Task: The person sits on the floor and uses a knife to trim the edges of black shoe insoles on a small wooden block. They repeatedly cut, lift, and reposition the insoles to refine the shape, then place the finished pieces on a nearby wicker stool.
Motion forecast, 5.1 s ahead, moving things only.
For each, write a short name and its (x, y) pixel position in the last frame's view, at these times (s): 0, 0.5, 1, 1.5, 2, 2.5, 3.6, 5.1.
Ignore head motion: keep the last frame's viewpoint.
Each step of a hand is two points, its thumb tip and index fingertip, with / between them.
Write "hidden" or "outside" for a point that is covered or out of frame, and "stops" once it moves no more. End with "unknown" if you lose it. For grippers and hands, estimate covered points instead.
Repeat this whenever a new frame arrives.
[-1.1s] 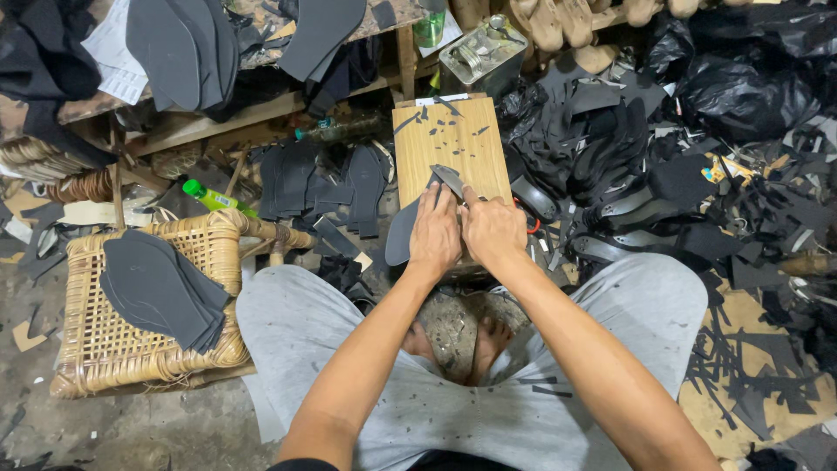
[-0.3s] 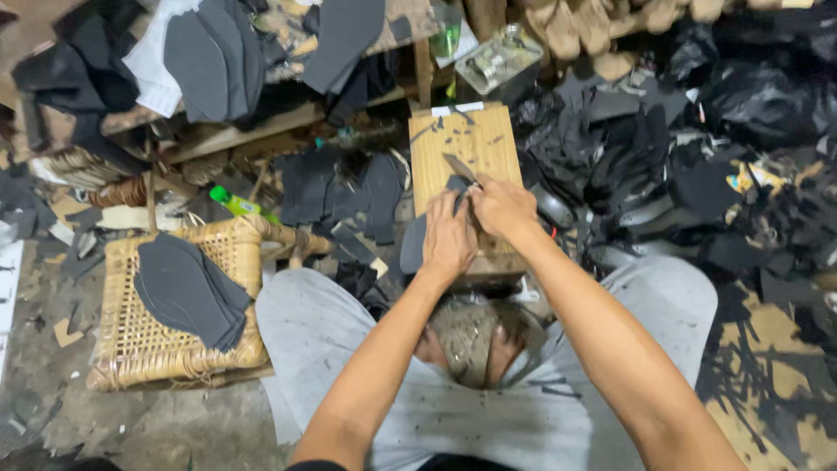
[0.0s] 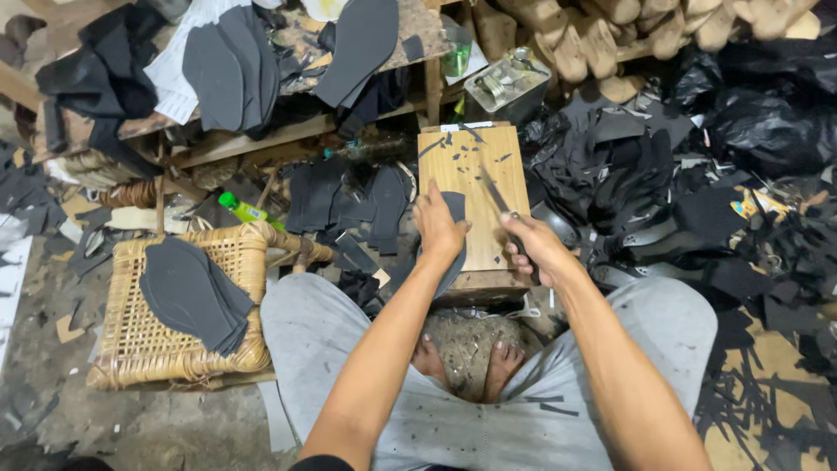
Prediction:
black shoe insole: (452, 239) (480, 226) (508, 245) (494, 303) (500, 313) (497, 291) (395, 261) (292, 290)
large knife with dark handle: (506, 213) (569, 167) (579, 195) (621, 165) (550, 176) (573, 178) (570, 178) (604, 184)
left hand: (467, 223)/(436, 186) (477, 232)/(487, 219) (486, 247)/(501, 232) (499, 256)/(500, 251) (482, 245)/(486, 248) (490, 268)/(491, 261) (380, 241)/(386, 233) (263, 291)/(257, 271)
right hand: (505, 217)/(502, 228) (520, 225)/(534, 181) (508, 250)/(538, 192) (563, 204)/(570, 176) (508, 242)/(515, 200) (528, 218)/(531, 189) (540, 203)/(538, 183) (580, 209)/(578, 196)

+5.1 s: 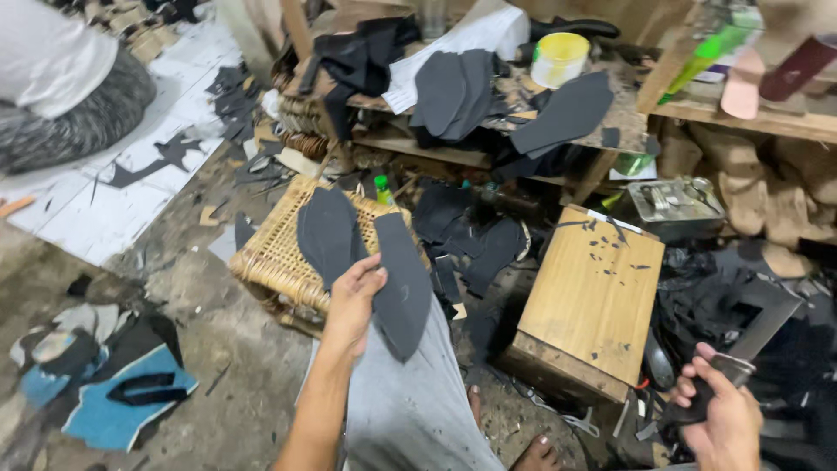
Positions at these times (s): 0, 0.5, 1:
black shoe insole: (402, 287) (413, 249) (484, 274)
large knife with dark handle: (741, 353) (717, 355) (718, 354)
left hand: (382, 274)/(383, 256) (393, 239)/(393, 224) (467, 258)/(472, 245)
right hand: (701, 363)/(704, 349) (679, 360)/(683, 342) (676, 361)/(682, 343)

